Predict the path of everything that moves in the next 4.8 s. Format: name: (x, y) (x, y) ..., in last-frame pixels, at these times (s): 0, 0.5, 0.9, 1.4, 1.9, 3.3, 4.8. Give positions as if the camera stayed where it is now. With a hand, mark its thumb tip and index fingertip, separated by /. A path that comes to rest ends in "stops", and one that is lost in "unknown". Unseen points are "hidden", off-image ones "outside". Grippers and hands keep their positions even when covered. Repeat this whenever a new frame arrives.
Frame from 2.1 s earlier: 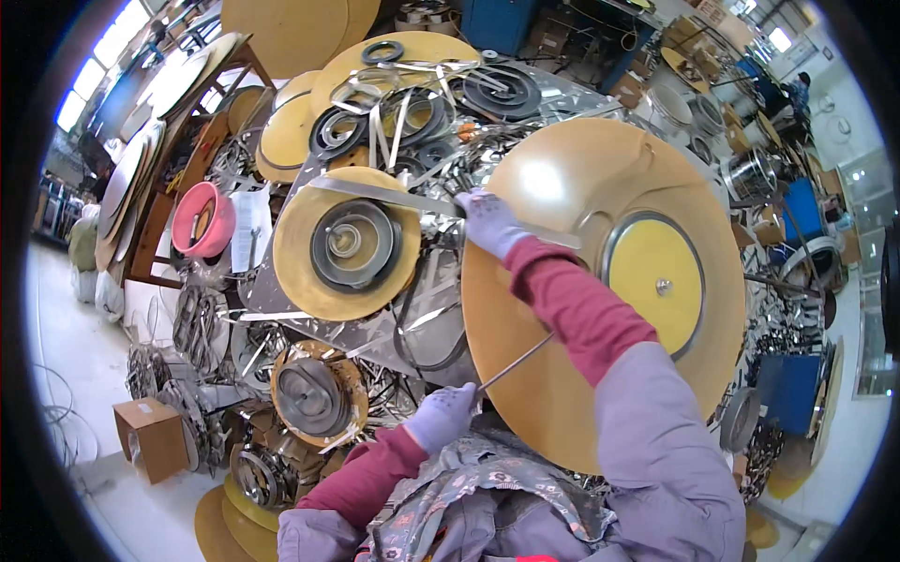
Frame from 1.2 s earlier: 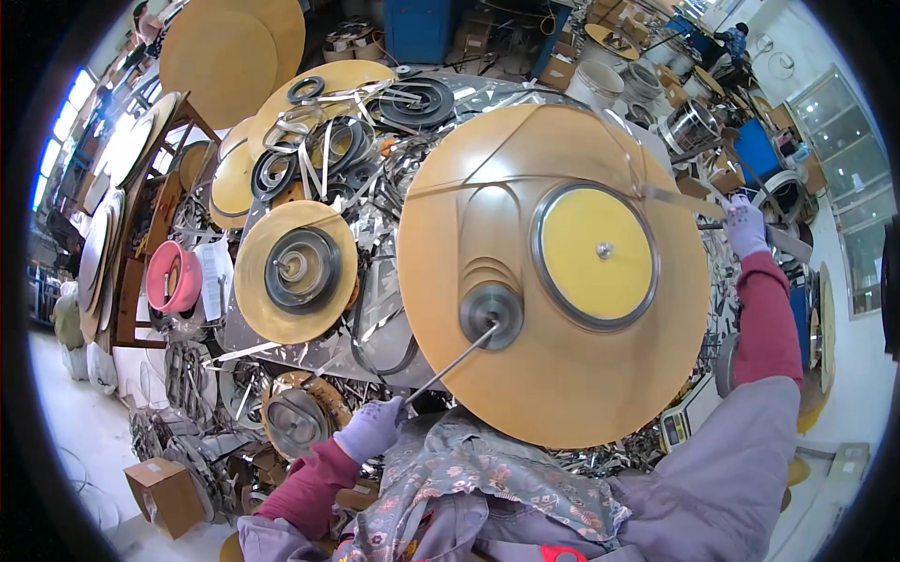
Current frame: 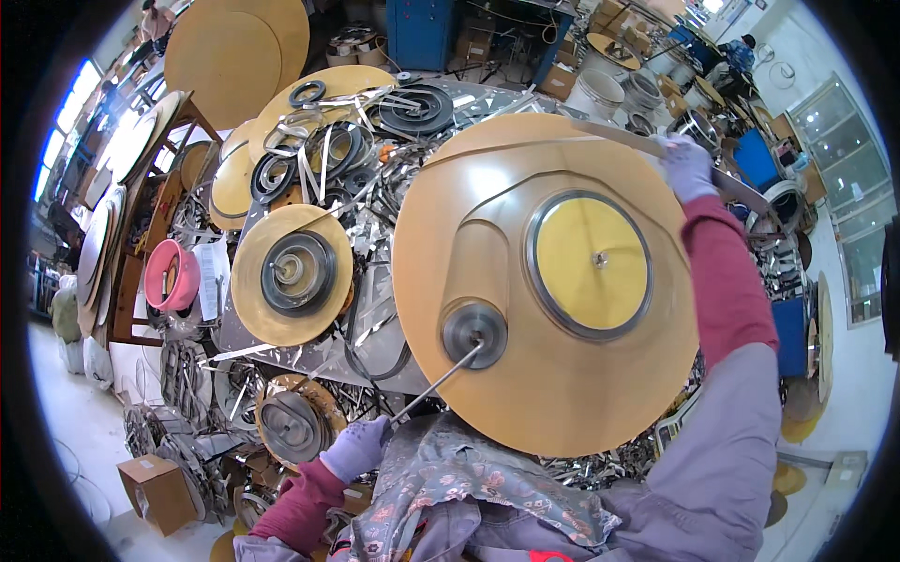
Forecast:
flat steel ruler: (682, 156) (694, 177) (744, 265) (653, 282) (589, 253) stops
long thin screwdriver: (433, 386) (418, 369) (408, 383) (413, 385) (451, 347) (449, 316) (449, 311)
small metal strip coil: (474, 334) (463, 313) (457, 332) (459, 333) (494, 300) (494, 267) (491, 265)
left hand: (389, 436)/(383, 431) (383, 415)/(377, 412) (369, 429)/(364, 426) (372, 429)/(369, 425) (412, 392)/(405, 390) (415, 360)/(409, 359) (417, 360)/(411, 359)
right hand: (669, 148)/(665, 149) (688, 179)/(682, 170) (740, 278)/(740, 265) (656, 298)/(644, 280) (590, 278)/(594, 269) (592, 284)/(596, 272) (593, 287)/(603, 282)

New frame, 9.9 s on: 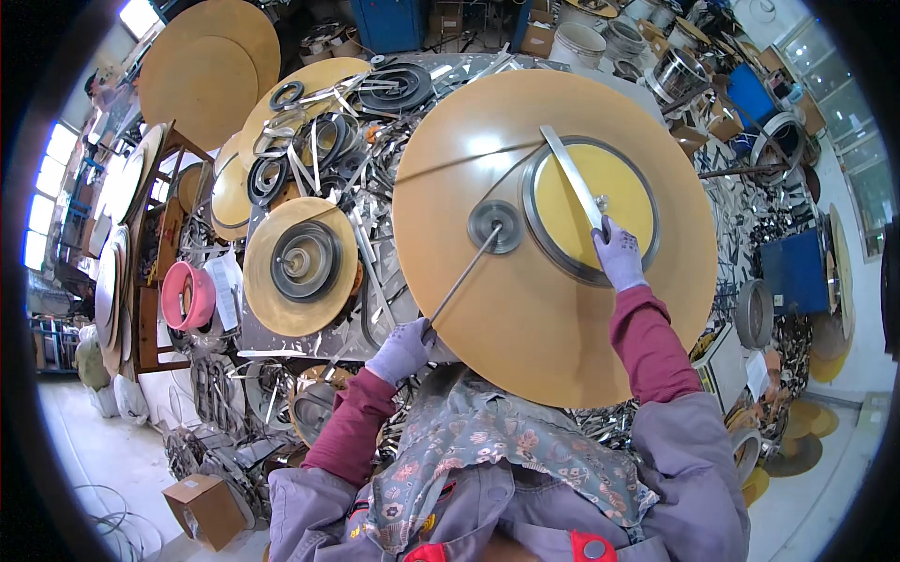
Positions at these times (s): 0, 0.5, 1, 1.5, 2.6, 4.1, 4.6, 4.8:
flat steel ruler: (586, 202) (584, 201) (583, 200) (584, 202) (583, 202) (659, 250) (580, 297) (709, 366)
long thin screwdriver: (460, 280) (466, 285) (465, 284) (467, 290) (462, 287) (449, 311) (426, 299) (419, 300)
small metal strip coil: (495, 226) (502, 231) (500, 232) (505, 237) (498, 234) (483, 250) (455, 241) (450, 245)
left hand: (434, 334)/(431, 331) (436, 338)/(434, 334) (436, 337)/(433, 334) (436, 344)/(436, 337) (435, 338)/(431, 338) (421, 368)/(417, 368) (403, 358)/(400, 358) (395, 356)/(390, 359)
right hand: (596, 232)/(606, 221) (594, 232)/(605, 222) (594, 232)/(604, 224) (594, 232)/(603, 224) (594, 234)/(604, 221) (646, 297)/(652, 279) (587, 347)/(592, 319) (728, 394)/(726, 391)

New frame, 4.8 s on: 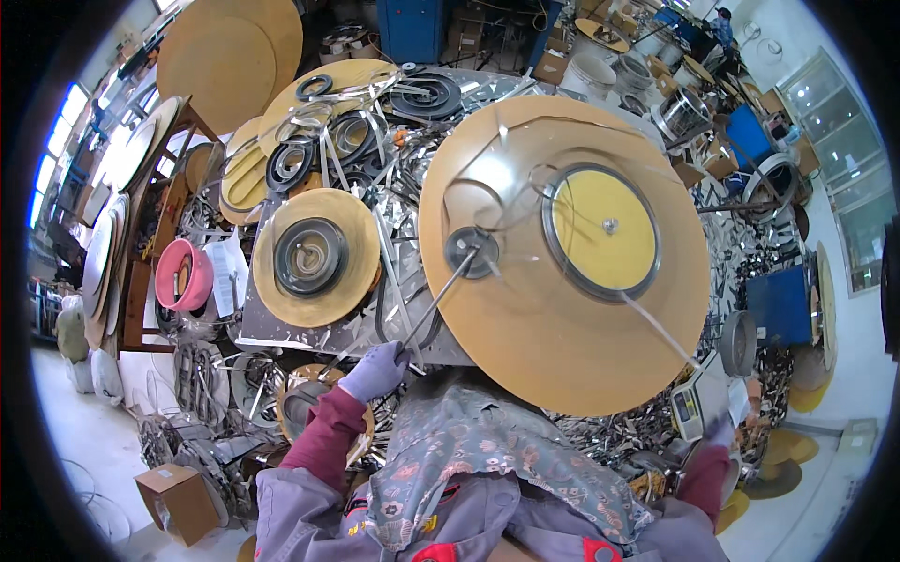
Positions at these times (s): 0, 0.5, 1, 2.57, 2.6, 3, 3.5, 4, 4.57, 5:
flat steel ruler: (696, 386) (594, 229) (287, 309) (735, 264) (741, 265) (766, 264) (375, 192) (553, 155) (748, 243) (703, 262)
long thin screwdriver: (436, 302) (462, 316) (509, 344) (478, 257) (477, 257) (476, 275) (483, 313) (487, 300) (478, 286) (467, 290)
small metal strip coil: (471, 251) (495, 262) hidden (514, 213) (515, 215) (513, 228) (516, 237) (518, 245) (517, 241) (505, 243)
left hand: (407, 355)/(401, 358) (435, 369)/(428, 365) (487, 391)/(483, 379) (443, 305)/(437, 306) (442, 304)/(435, 305) (444, 319)/(437, 319) (460, 353)/(455, 346) (455, 358)/(449, 346) (442, 334)/(441, 329) (431, 339)/(423, 334)
right hand: (714, 412)/(712, 410) (597, 250)/(586, 232) (289, 310)/(287, 315) (738, 274)/(744, 262) (739, 268)/(744, 256) (758, 267)/(756, 255) (362, 200)/(358, 187) (550, 147)/(542, 143) (743, 253)/(743, 240) (687, 275)/(682, 270)

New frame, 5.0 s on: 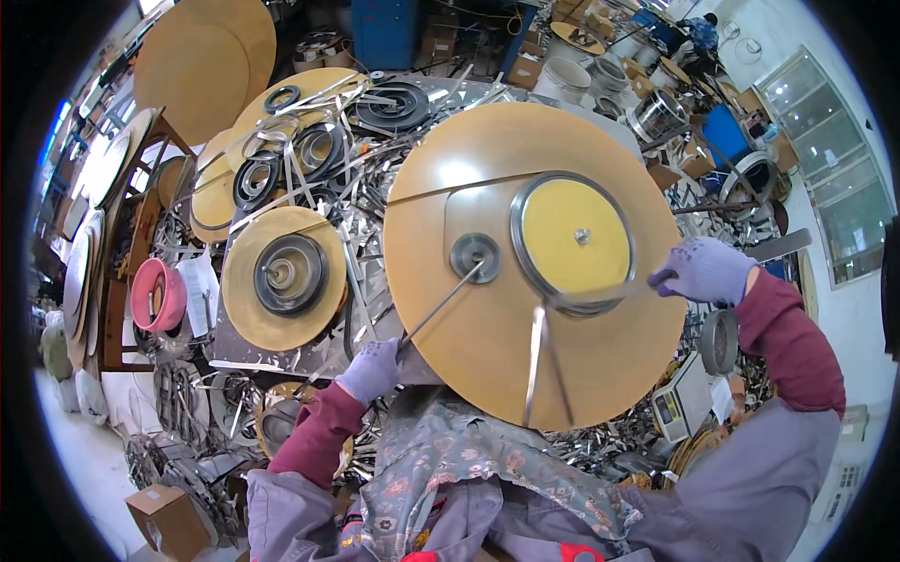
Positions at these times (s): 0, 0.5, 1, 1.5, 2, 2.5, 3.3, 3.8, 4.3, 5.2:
flat steel ruler: (682, 275) (594, 226) (576, 233) (573, 236) (729, 262) (592, 244) (719, 260) (715, 308) (649, 305) (629, 294)
long thin screwdriver: (437, 308) (444, 309) (453, 309) (454, 310) (450, 305) (458, 314) (446, 299) (442, 311) (460, 329) (446, 301)
small metal strip coil: (475, 259) (484, 258) (493, 258) (493, 260) (485, 253) (494, 263) (479, 246) (479, 260) (497, 280) (482, 249)
left hand: (402, 359)/(395, 354) (413, 357)/(406, 356) (417, 356)/(416, 352) (421, 359)/(418, 356) (421, 357)/(417, 355) (426, 362)/(421, 361) (418, 353)/(414, 350) (409, 362)/(403, 359) (424, 379)/(415, 377) (420, 355)/(415, 352)
right hand: (665, 290)/(660, 284) (595, 250)/(599, 239) (580, 259)/(584, 248) (577, 266)/(581, 253) (735, 257)/(737, 258) (600, 238)/(593, 242) (711, 260)/(715, 246) (717, 315)/(709, 301) (645, 320)/(649, 308) (623, 327)/(630, 317)

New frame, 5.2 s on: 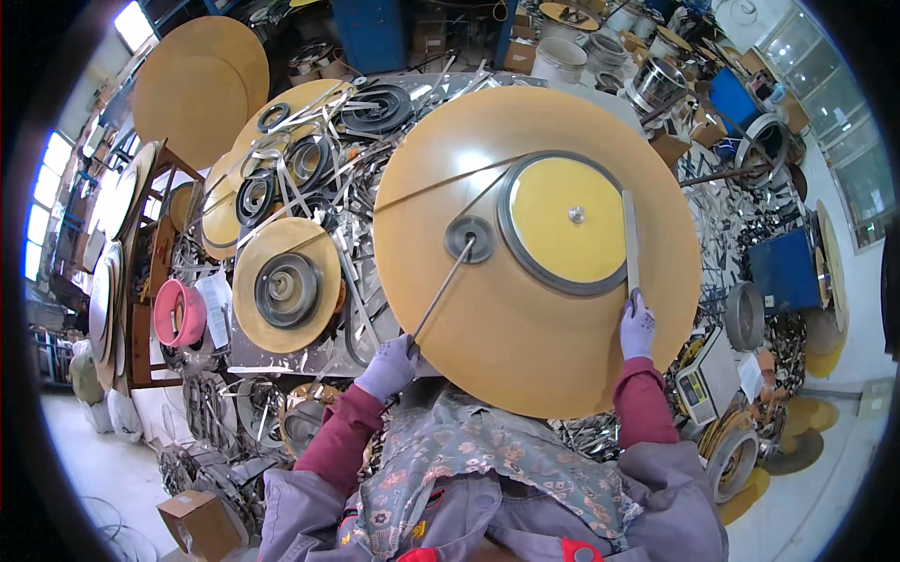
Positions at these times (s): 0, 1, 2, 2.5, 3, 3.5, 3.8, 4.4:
flat steel ruler: (633, 270) (635, 264) (639, 268) (640, 264) (569, 203) (550, 211) (546, 228) (646, 274)
right hand: (630, 305)/(637, 295) (635, 296)/(639, 286) (641, 303)/(644, 291) (639, 292)/(644, 282) (575, 219)/(578, 212) (566, 239)/(567, 226) (568, 261)/(568, 246) (648, 311)/(656, 295)

